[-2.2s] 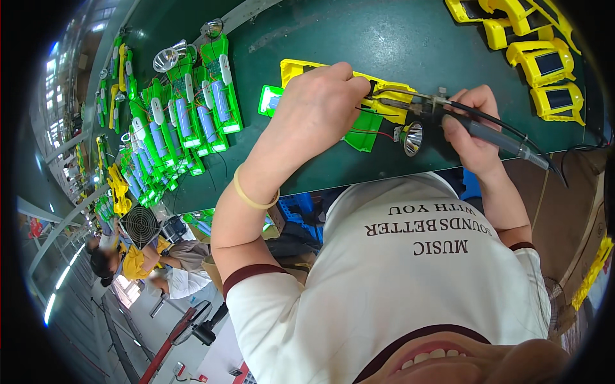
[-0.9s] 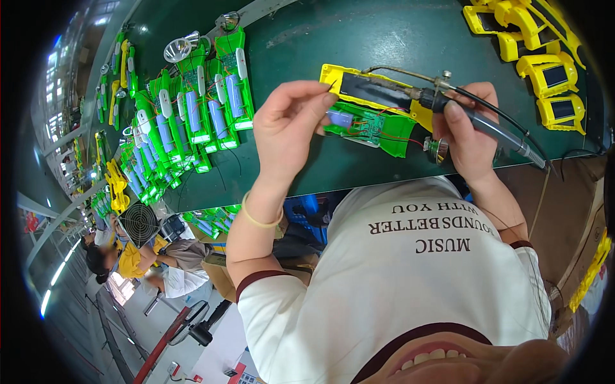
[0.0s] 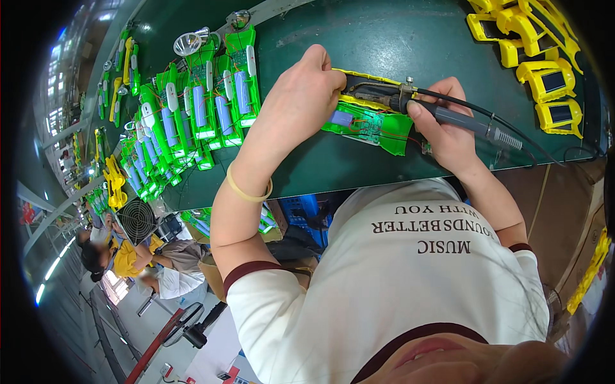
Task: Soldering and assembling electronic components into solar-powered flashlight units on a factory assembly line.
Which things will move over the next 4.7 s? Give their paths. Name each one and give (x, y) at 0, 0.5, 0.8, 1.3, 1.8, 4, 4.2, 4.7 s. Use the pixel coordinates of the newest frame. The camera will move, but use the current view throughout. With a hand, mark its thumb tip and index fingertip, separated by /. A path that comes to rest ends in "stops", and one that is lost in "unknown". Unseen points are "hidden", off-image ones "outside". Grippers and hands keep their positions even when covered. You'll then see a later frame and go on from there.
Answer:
soldering iron with solder feeder: (432, 110) (554, 154) hidden (568, 138) (506, 83) (504, 67) (506, 73) (511, 53)
yellow solar panel cover: (370, 90) (393, 93) (390, 98) (385, 91) (388, 101) outside stops
green flashlight body with battery: (365, 126) (365, 126) (365, 126) (365, 126) (367, 122) outside stops
yellow solar panel cover: hidden hidden (552, 34) (515, 59) (421, 59) (418, 54) (420, 59) (419, 45)
green flashlight body with battery: hidden outside outside outside outside hidden outside (423, 115)
left hand: (332, 92)/(337, 86) (332, 89)/(333, 86) (328, 94)/(331, 90) (332, 88)/(334, 81) (348, 84)/(355, 75) unknown
right hand: (410, 108)/(429, 103) (563, 166)/(561, 144) unknown

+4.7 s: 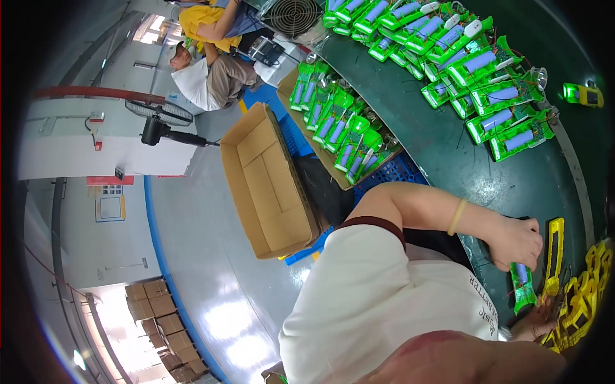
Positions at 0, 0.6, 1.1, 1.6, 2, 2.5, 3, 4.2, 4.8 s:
yellow solar panel cover: (554, 254) (543, 259) (543, 248) (544, 239) stops
green flashlight body with battery: (522, 278) (522, 242) (522, 263) (526, 254) (523, 266) stops
left hand: (511, 269)/(524, 270) (511, 300)/(585, 247) (506, 257)/(530, 250) (510, 222)/(533, 223) (502, 256)/(530, 245) (507, 256)/(529, 241) (514, 254)/(528, 242) (516, 250)/(529, 251) (516, 249)/(528, 250)

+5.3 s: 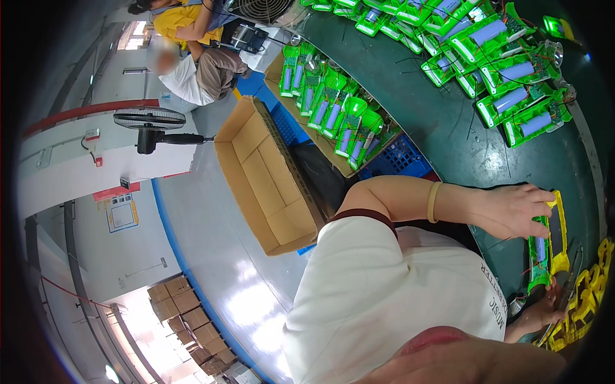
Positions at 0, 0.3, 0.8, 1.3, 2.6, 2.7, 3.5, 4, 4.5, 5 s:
soldering iron with solder feeder: (565, 293) (565, 296) (553, 314) (545, 301) (540, 296) (543, 298) (542, 294) (541, 296) (544, 301) (544, 304)
green flashlight body with battery: (539, 252) (545, 226) stops
left hand: (527, 237)/(543, 239) (528, 220)/(551, 213) (521, 204)/(545, 201) (524, 231)/(535, 239) (540, 228)/(546, 228) (541, 227)/(546, 229) (541, 228)/(545, 230) (543, 228)/(545, 228) (546, 229)/(546, 226) (527, 213)/(534, 205)
right hand: (562, 314)/(568, 288) (561, 314)/(567, 289) (553, 322)/(559, 312) (550, 304)/(550, 297) (543, 290)/(542, 292) (545, 295)/(545, 296) (544, 290)/(545, 292) (544, 293)/(545, 293) (549, 300)/(547, 299) (549, 304)/(548, 301)

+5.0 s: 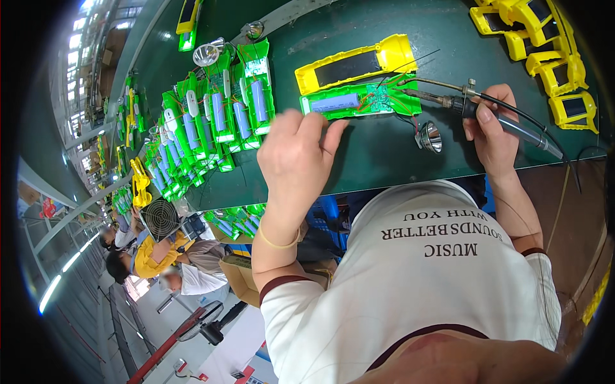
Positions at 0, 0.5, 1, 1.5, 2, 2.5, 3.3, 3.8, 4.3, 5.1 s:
soldering iron with solder feeder: (482, 113) (475, 118) (479, 115) (476, 118) (469, 122) (485, 112) (508, 106) (501, 97) (505, 76) (492, 56)
left hand: (332, 133)/(318, 128) (352, 119)/(338, 105) (315, 144)/(326, 131) (360, 118)/(370, 109) (364, 120)/(371, 109) (365, 118)/(374, 109) (380, 80)/(376, 78) (389, 83)/(383, 78) (415, 105)/(411, 99) (421, 107)/(417, 104)
right hand: (482, 106)/(485, 101) (473, 116)/(478, 107) (478, 113)/(480, 104) (472, 116)/(481, 109) (458, 120)/(472, 113) (490, 110)/(492, 99) (520, 106)/(510, 96) (515, 97)/(507, 89) (516, 77)/(499, 86) (516, 68)/(486, 59)

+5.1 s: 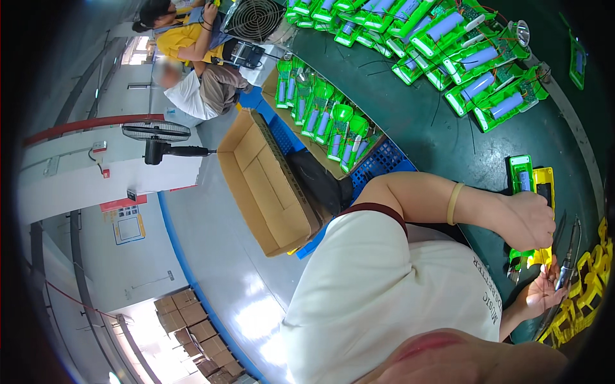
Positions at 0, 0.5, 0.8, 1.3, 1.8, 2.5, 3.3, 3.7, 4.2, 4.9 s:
soldering iron with solder feeder: (565, 274) (561, 274) (562, 276) (561, 272) (559, 273) (557, 274) (544, 305) (536, 297) (547, 310) (553, 290)
left hand: (534, 247)/(533, 242) (533, 247)/(533, 240) (535, 247)/(533, 239) (533, 244)/(531, 235) (531, 248)/(531, 240) (534, 245)/(531, 237) (533, 228)/(540, 230) stops
right hand: (563, 294)/(562, 269) (563, 292)/(562, 269) (562, 293)/(562, 270) (560, 286)/(558, 266) (560, 289)/(562, 271) (558, 287)/(563, 268) (546, 308)/(548, 305) (535, 292)/(541, 294) (546, 316)/(551, 309) (557, 283)/(560, 274)

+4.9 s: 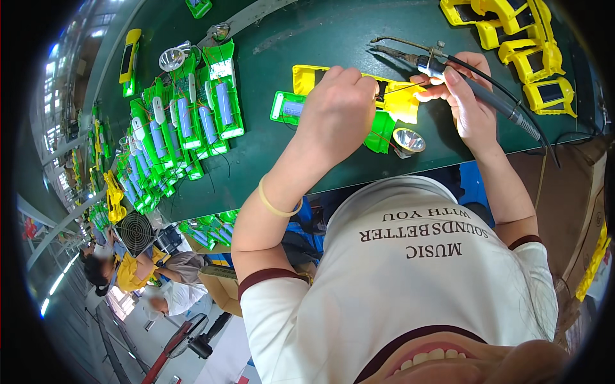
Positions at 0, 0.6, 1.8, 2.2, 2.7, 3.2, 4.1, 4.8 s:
soldering iron with solder feeder: (461, 83) (456, 83) (449, 106) (589, 130) (587, 132) (581, 149) (473, 78) (470, 74)
yellow solar panel cover: (363, 91) (363, 91) (358, 88) (346, 92) (343, 90) (342, 90) outside outside
green flashlight body with battery: (370, 128) (370, 128) (370, 128) (370, 128) (370, 128) (370, 128) outside outside
yellow solar panel cover: hidden hidden hidden hidden hidden (561, 52) (389, 40) (376, 43)
left hand: (367, 96)/(368, 93) (317, 101)/(312, 85) (310, 89)/(310, 86) (300, 96)/(300, 91) (298, 94)/(298, 89) (298, 94)/(298, 89) (262, 14)/outside (177, 12)/(148, 11)
right hand: (450, 74)/(446, 62) (445, 76)/(447, 65) (434, 102)/(438, 92) unknown

